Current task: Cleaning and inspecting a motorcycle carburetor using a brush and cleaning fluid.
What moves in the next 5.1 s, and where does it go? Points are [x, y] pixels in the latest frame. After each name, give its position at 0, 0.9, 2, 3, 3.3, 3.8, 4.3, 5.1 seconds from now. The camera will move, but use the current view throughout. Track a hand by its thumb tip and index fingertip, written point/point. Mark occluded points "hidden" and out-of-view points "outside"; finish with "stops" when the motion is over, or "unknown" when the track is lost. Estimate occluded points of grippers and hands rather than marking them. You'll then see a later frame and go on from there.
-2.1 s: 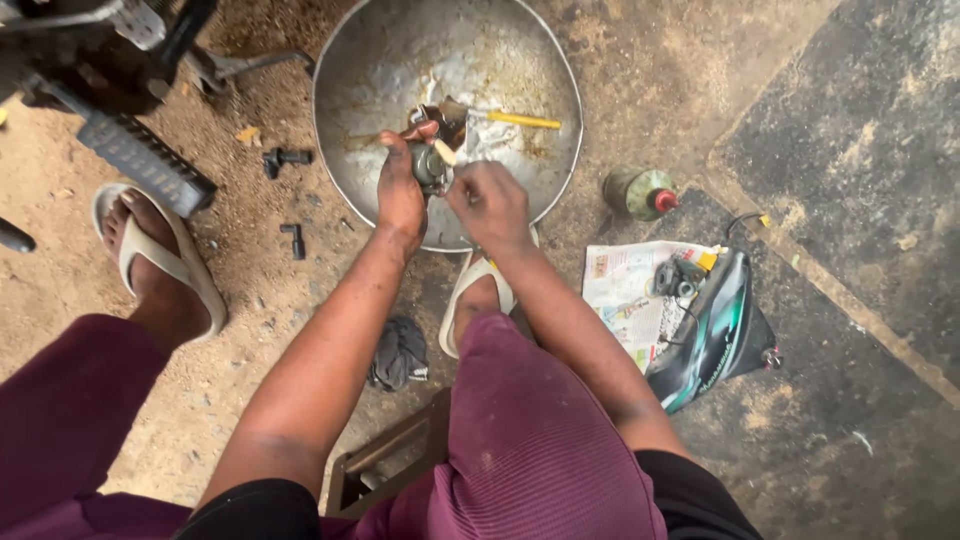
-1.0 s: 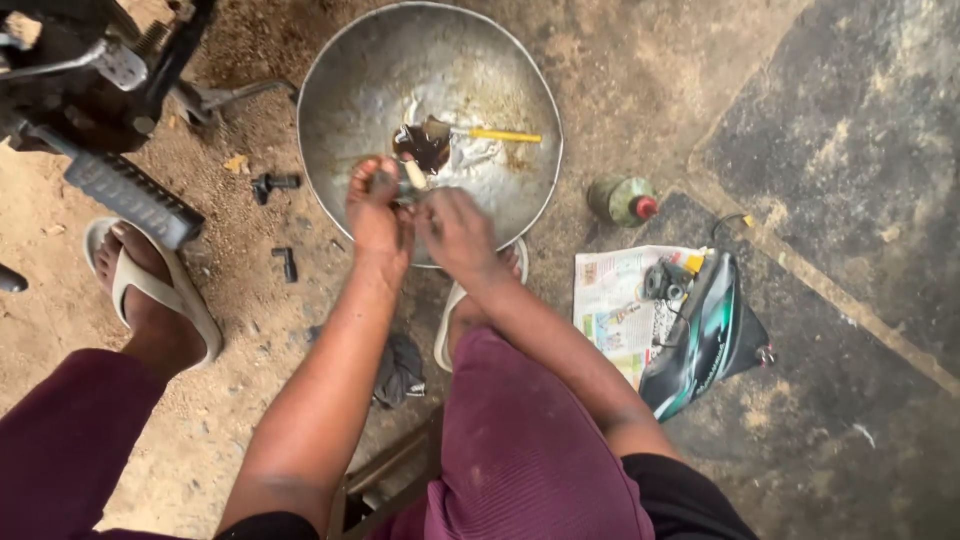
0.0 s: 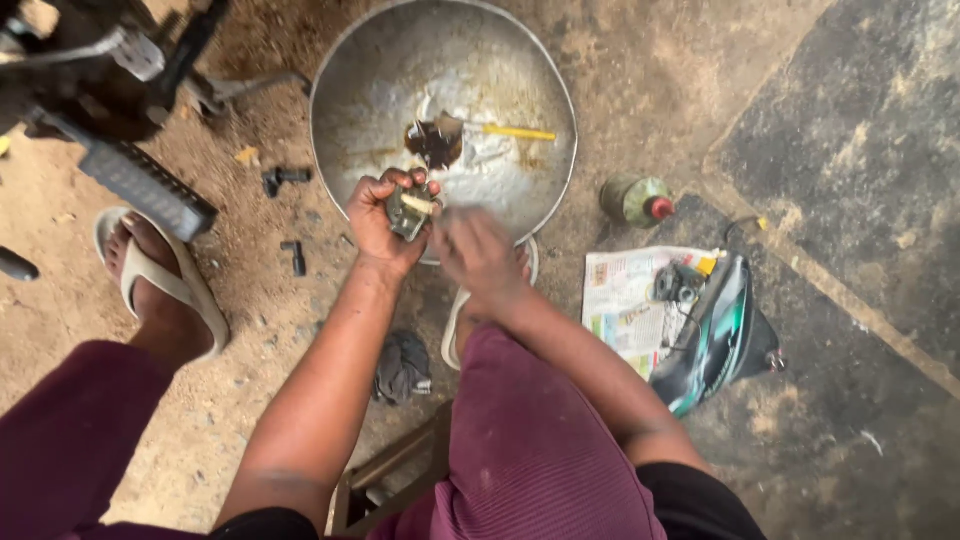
gray metal carburetor float bowl: [408, 212] [380, 187] [446, 175] [407, 156] [399, 172] [421, 187] [419, 185] [419, 165]
cream ring-shaped carburetor float: [418, 202] [406, 172] stops
green squeeze bottle with red nozzle: [636, 201] [636, 201] [581, 92] [582, 119] [569, 125] [551, 142] [583, 143] [636, 138]
left hand: [385, 183]/[401, 185] [358, 161]/[394, 164] [459, 208]/[457, 147] [383, 147]/[402, 116] [399, 165]/[402, 142] [392, 162]/[433, 147] [392, 156]/[433, 149] [417, 198]/[426, 125]
right hand: [438, 227]/[446, 217] [487, 193]/[488, 185] [554, 142]/[670, 44] [515, 213]/[692, 67] [510, 231]/[663, 77] [484, 253]/[631, 76] [528, 242]/[647, 127] [648, 160]/[671, 122]

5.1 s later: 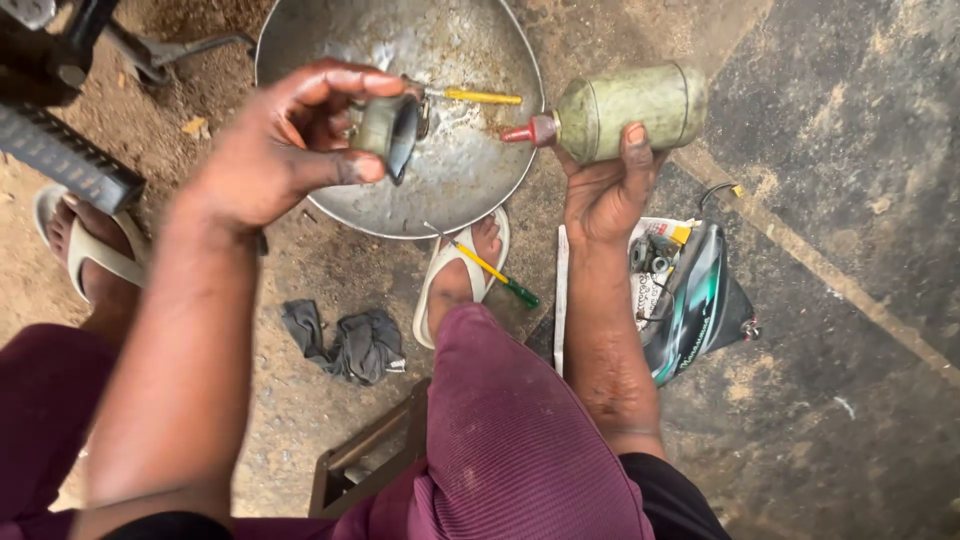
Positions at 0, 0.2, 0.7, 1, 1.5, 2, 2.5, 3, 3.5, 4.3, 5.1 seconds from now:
gray metal carburetor float bowl: [387, 133] [373, 126] [431, 150] [426, 147] [411, 137] [403, 141] [394, 122] [386, 132] [378, 125] [361, 104] [389, 99]
green squeeze bottle with red nozzle: [621, 114] [624, 124] [639, 133] [687, 116] [627, 85] [570, 84] [517, 68] [503, 86] [535, 68] [579, 78] [555, 17]
left hand: [384, 170]/[395, 89] [393, 135]/[377, 92] [429, 191]/[425, 111] [433, 166]/[408, 118] [426, 183]/[391, 101] [423, 182]/[392, 104] [412, 158]/[377, 95] [413, 161]/[380, 98] [407, 156]/[365, 91] [382, 119]/[349, 69] [401, 119]/[396, 58]
right hand: [632, 137]/[657, 97] [648, 138]/[633, 95] [586, 186]/[723, 113] [651, 178]/[713, 103] [637, 122]/[617, 57] [553, 125]/[621, 62] [473, 111]/[581, 27] [420, 136]/[525, 39] [424, 118]/[543, 22] [552, 98]/[540, 51] [543, 48]/outside

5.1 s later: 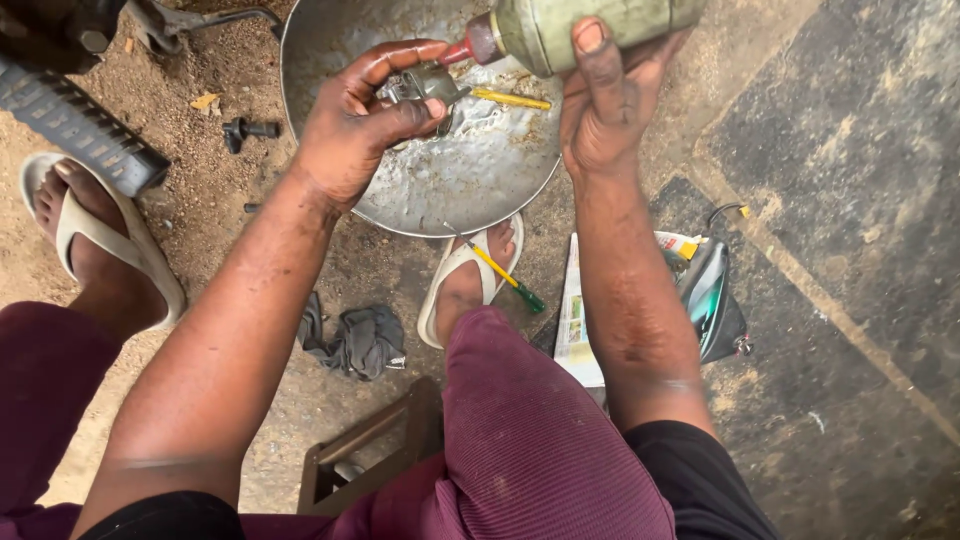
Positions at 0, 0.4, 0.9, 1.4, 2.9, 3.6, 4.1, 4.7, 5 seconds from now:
gray metal carburetor float bowl: [426, 93] [425, 86] [404, 76] [369, 62] [608, 285] stops
cream ring-shaped carburetor float: [394, 137] [394, 137] [394, 137] [394, 137] hidden [388, 151] [407, 140] [428, 141] [420, 148]
green squeeze bottle with red nozzle: [588, 21] [553, 32] [513, 34] [619, 182] [609, 203] stops
yellow-handled paintbrush: [492, 94] [492, 94] [492, 94] [492, 94] [492, 94] [473, 117] [462, 131] [464, 162] [462, 156]
left hand: [438, 115]/[436, 52] [441, 112]/[441, 47] [435, 108]/[422, 38] [426, 109]/[412, 15] [619, 300]/[631, 273] [401, 170]/[376, 134] [403, 167]/[392, 128] [413, 167]/[404, 110] [410, 171]/[402, 114]
right hand: [590, 51]/outside [586, 46]/outside [585, 35]/outside [649, 170]/[640, 152] [583, 365]/[592, 352] [518, 132]/[512, 111] [450, 149]/[448, 127] [462, 175]/[463, 158] [459, 176]/[463, 159]

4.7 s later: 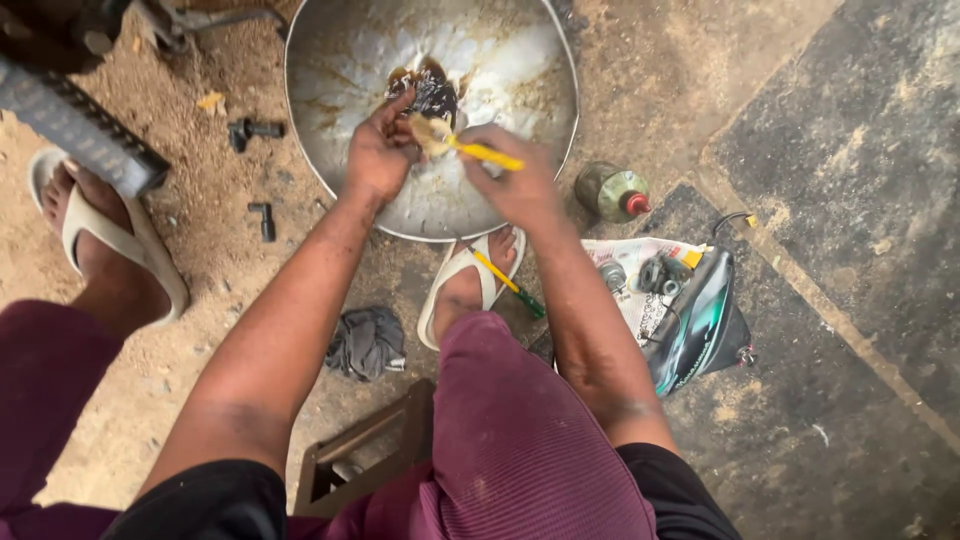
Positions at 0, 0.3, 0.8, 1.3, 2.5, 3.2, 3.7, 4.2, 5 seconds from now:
cream ring-shaped carburetor float: [437, 132] [428, 141] [419, 146] [407, 139] [403, 118] [406, 123] [393, 120] [408, 114] [418, 137]
yellow-handled paintbrush: [471, 150] [469, 143] [501, 137] [492, 147] [484, 131] [486, 143] [496, 126] [483, 129] [480, 136]
left hand: [422, 152]/[413, 97] [419, 156]/[411, 102] [413, 154]/[415, 117] [404, 137]/[401, 114] [405, 125]/[406, 98] [399, 125]/[426, 122] [395, 124]/[401, 101] [386, 116]/[406, 81] [423, 151]/[425, 111]
right hand: [469, 154]/[470, 136] [466, 154]/[469, 137] [483, 149]/[486, 132] [480, 155]/[482, 140] [468, 140]/[474, 125] [467, 157]/[470, 140] [478, 135]/[483, 120] [474, 144]/[475, 130] [461, 143]/[466, 128]

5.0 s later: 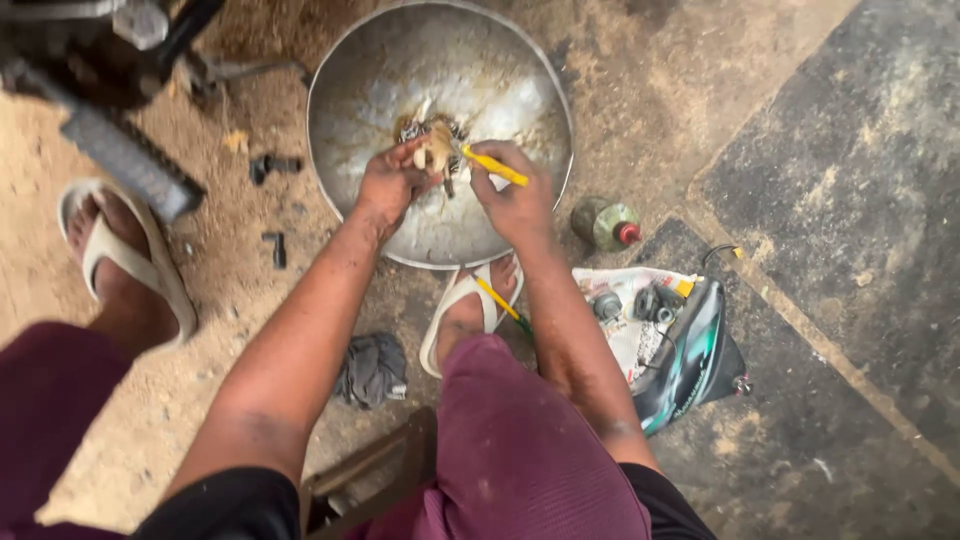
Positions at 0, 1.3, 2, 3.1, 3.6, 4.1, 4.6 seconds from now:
cream ring-shaped carburetor float: [423, 156] [426, 167] [429, 144] [422, 135] [429, 142] stops
yellow-handled paintbrush: [480, 159] [466, 161] [458, 164] [461, 153] [474, 162] [476, 158] [467, 168]
left hand: [427, 170]/[430, 134] [411, 163]/[428, 150] [421, 161]/[419, 131] [418, 152]/[410, 128] [428, 154]/[421, 131] [432, 155]/[426, 131] [436, 156]/[423, 133]

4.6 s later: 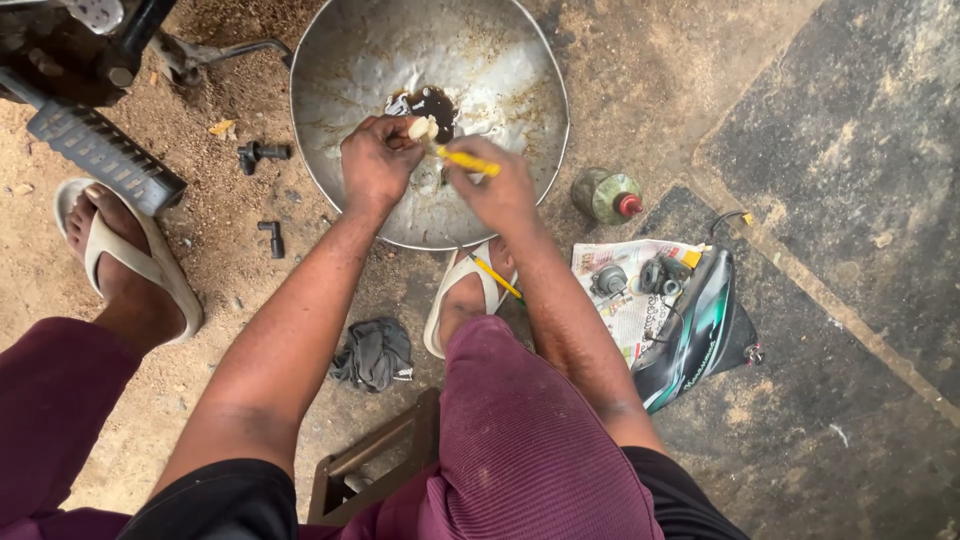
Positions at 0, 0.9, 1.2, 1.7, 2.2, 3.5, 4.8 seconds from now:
cream ring-shaped carburetor float: [422, 129] [388, 99] [365, 95] [399, 129] [432, 138] [473, 148] [484, 144]
green squeeze bottle with red nozzle: [606, 197] [606, 197] [606, 197] [610, 185] [613, 176] [593, 83] [613, 101]
yellow-handled paintbrush: [453, 158] [458, 155] [496, 140] [487, 150] stops
left hand: [423, 146]/[409, 124] [400, 121]/[399, 113] [375, 124]/[374, 116] [408, 153]/[383, 119] [436, 156]/[418, 118] [479, 170]/[475, 139] [486, 163]/[487, 127]
right hand: [453, 160]/[452, 141] [448, 159]/[451, 141] [487, 145]/[492, 132] [574, 139]/[597, 135] [619, 164]/[616, 155] [554, 145]/[709, 72] [573, 156]/[713, 102]

